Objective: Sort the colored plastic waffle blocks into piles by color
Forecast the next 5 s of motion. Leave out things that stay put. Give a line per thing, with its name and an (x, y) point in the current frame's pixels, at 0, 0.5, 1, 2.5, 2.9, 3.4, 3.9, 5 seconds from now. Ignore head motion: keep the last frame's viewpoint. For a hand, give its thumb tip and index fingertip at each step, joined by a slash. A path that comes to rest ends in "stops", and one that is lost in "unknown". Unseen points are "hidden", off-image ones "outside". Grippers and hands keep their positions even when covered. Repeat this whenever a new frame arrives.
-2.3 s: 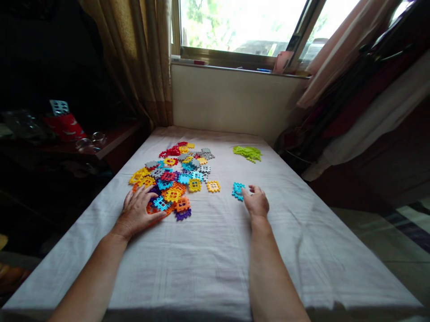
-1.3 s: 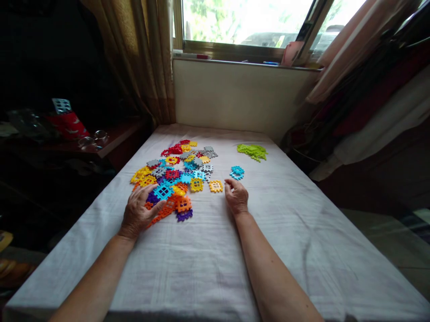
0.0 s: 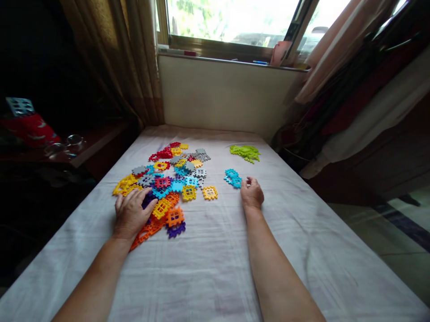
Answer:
blue ring waffle block: hidden hidden hidden (156, 178) (159, 177) (198, 185) (218, 180) (240, 181)
left hand: (155, 199)/(152, 190) (157, 199)/(159, 197) (158, 198)/(160, 196) (152, 185)/(155, 180) (156, 182)/(157, 184) (194, 193)/(197, 191) (197, 196)/(200, 187) (174, 191)/(174, 192)
right hand: (244, 180)/(247, 178) (236, 183)/(234, 179) (199, 192)/(196, 188) (248, 185)/(246, 182) (248, 183)/(245, 181) (227, 179)/(225, 180) (225, 179)/(224, 179) (251, 180)/(249, 178)

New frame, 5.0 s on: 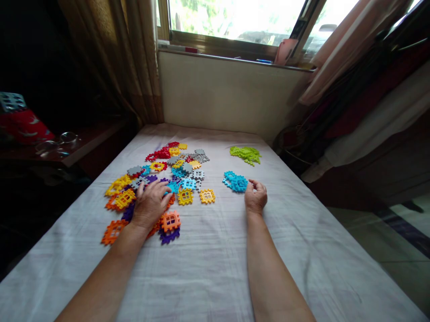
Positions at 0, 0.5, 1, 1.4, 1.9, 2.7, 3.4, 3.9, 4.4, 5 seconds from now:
solid blue waffle block: (173, 188) (192, 192) (224, 180) (230, 185) (230, 185) (230, 185) hidden hidden hidden hidden
blue waffle block: (146, 170) (146, 170) (146, 170) (146, 170) (146, 170) (152, 172) (227, 176) (228, 178) hidden hidden
left hand: (169, 193)/(170, 194) (189, 200)/(191, 198) (184, 199)/(188, 193) (169, 191)/(173, 188) (144, 172)/(144, 172) (155, 173)/(153, 173) (223, 178)/(221, 178) (200, 176)/(201, 175) (161, 169)/(159, 169) (176, 176)/(173, 178)
right hand: (251, 184)/(248, 181) (208, 187)/(206, 186) (226, 182)/(228, 177) (241, 183)/(240, 177) (245, 184)/(242, 180) stops

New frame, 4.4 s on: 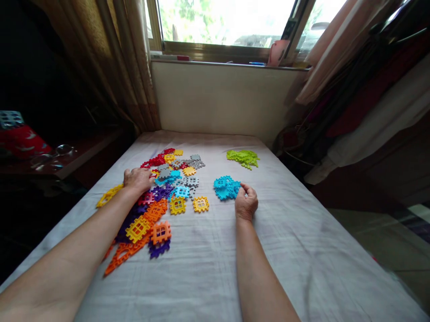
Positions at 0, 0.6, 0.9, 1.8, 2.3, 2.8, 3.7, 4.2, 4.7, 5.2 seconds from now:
blue open-frame waffle block: hidden (162, 184) (205, 177) (224, 184) hidden hidden hidden hidden hidden hidden
solid blue waffle block: (176, 174) (176, 174) (176, 174) (176, 174) (175, 174) (175, 177) (218, 177) (229, 181) stops
blue cutout waffle block: hidden hidden hidden hidden hidden hidden (172, 179) (172, 179) (172, 179) (214, 175)
left hand: (154, 177)/(153, 177) (169, 185)/(167, 186) (202, 183)/(201, 182) (178, 181)/(180, 182) (173, 180)/(171, 177) (171, 179)/(172, 180) (214, 178)/(211, 176) (203, 179)/(204, 177) (170, 180)/(168, 180) (212, 181)/(212, 178)

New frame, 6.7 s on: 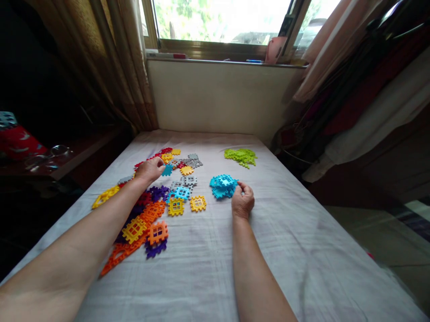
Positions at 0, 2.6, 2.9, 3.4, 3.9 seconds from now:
blue arch waffle block: (172, 194) (172, 194) (175, 197) (176, 186) hidden
left hand: (164, 167)/(164, 166) (161, 190)/(166, 187) (166, 205)/(172, 196) (173, 193)/(173, 197) unknown

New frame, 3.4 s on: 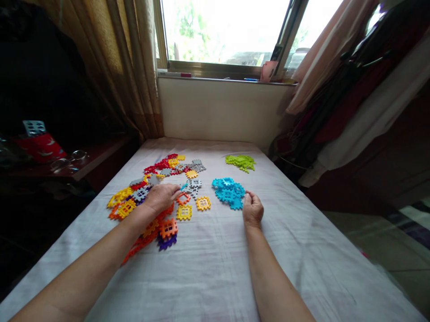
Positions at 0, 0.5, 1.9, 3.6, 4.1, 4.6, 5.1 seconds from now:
right hand: (247, 194)/(245, 193) (242, 195)/(245, 189) (222, 192)/(222, 187) unknown

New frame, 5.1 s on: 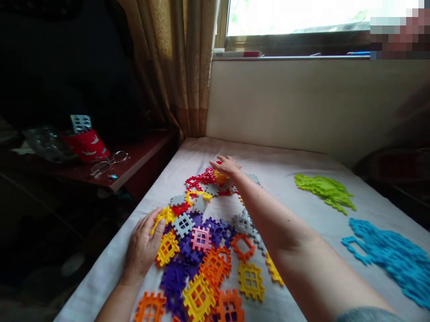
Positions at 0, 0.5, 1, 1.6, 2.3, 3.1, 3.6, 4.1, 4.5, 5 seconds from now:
yellow window waffle block: (274, 268) (274, 268) (274, 268) (274, 268) (274, 268) (274, 268) (274, 268) (274, 268) (273, 286) (316, 254)
solid yellow waffle block: (229, 167) (229, 167) (229, 167) (225, 174) (220, 184) stops
yellow waffle block: hidden hidden hidden hidden hidden hidden (161, 217) (158, 225) stops
left hand: (160, 221)/(161, 210) (167, 224)/(166, 211) (168, 224)/(166, 211) (170, 228)/(169, 212) (171, 223)/(172, 210) (210, 285)/(202, 245) (150, 224)/(149, 211) (162, 227)/(161, 215) stops

